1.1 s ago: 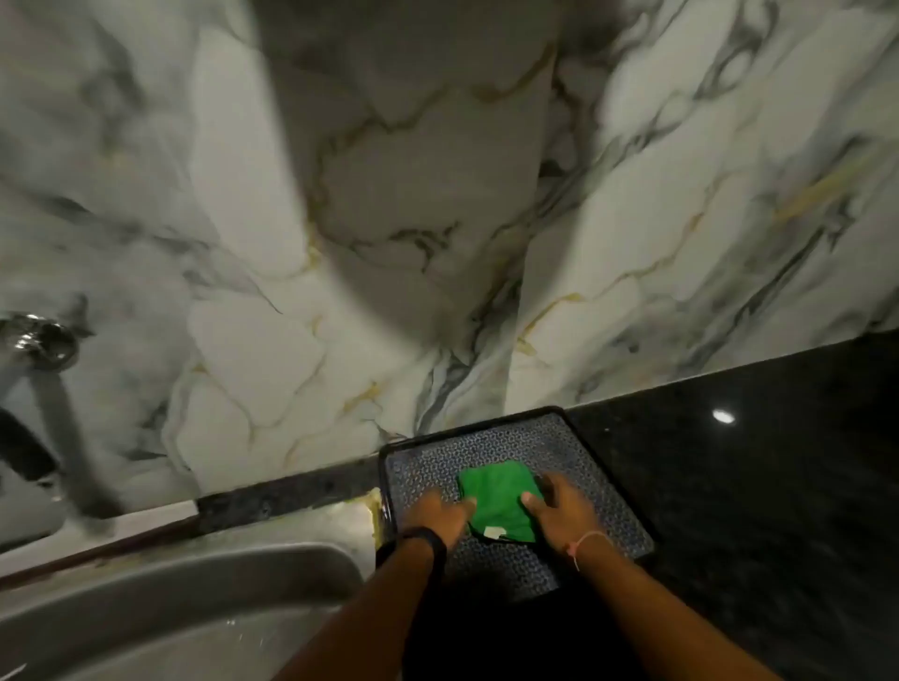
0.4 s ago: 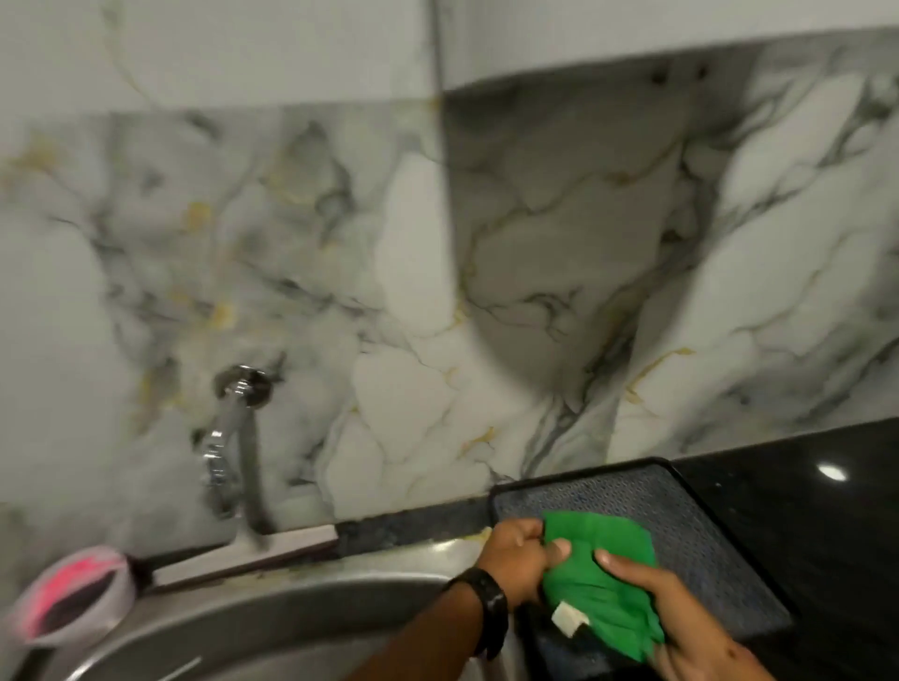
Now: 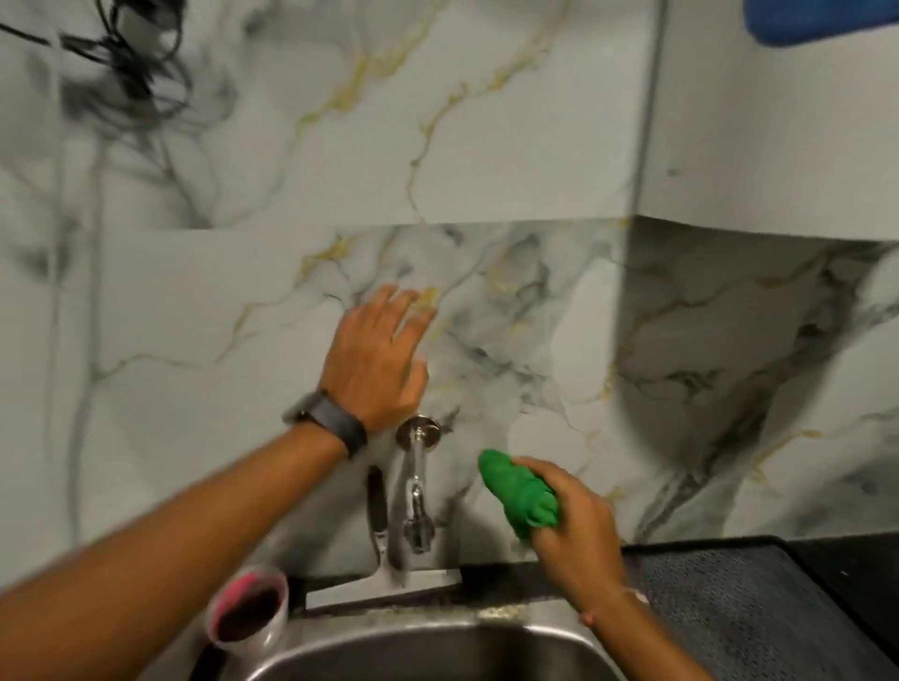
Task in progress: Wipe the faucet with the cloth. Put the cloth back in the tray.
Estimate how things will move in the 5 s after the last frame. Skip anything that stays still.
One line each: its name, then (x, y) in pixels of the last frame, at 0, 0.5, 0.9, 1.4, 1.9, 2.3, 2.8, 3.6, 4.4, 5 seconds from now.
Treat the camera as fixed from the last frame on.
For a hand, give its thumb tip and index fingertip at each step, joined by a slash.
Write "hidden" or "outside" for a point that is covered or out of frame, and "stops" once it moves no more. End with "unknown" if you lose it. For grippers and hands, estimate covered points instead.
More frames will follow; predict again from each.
green cloth: (518, 493) (432, 442) (433, 471) (409, 435) (384, 437) (434, 463) (424, 471) (439, 594) (582, 573) (762, 627)
left hand: (419, 359)/(424, 308) (388, 324)/(403, 262) (391, 322)/(405, 259) (389, 321)/(403, 259) (390, 323)/(404, 260) (389, 323)/(404, 260) (391, 323)/(405, 261) (388, 323)/(403, 262) (592, 577)/(580, 569) (760, 652)/(745, 636)
right hand: (530, 519)/(510, 466) (450, 463)/(430, 430) (416, 475)/(399, 467) (427, 440)/(420, 428) (400, 447)/(391, 428) (460, 410)/(411, 433) (396, 477)/(415, 475) (440, 569)/(411, 553) (611, 560)/(570, 553) (803, 651)/(801, 640)

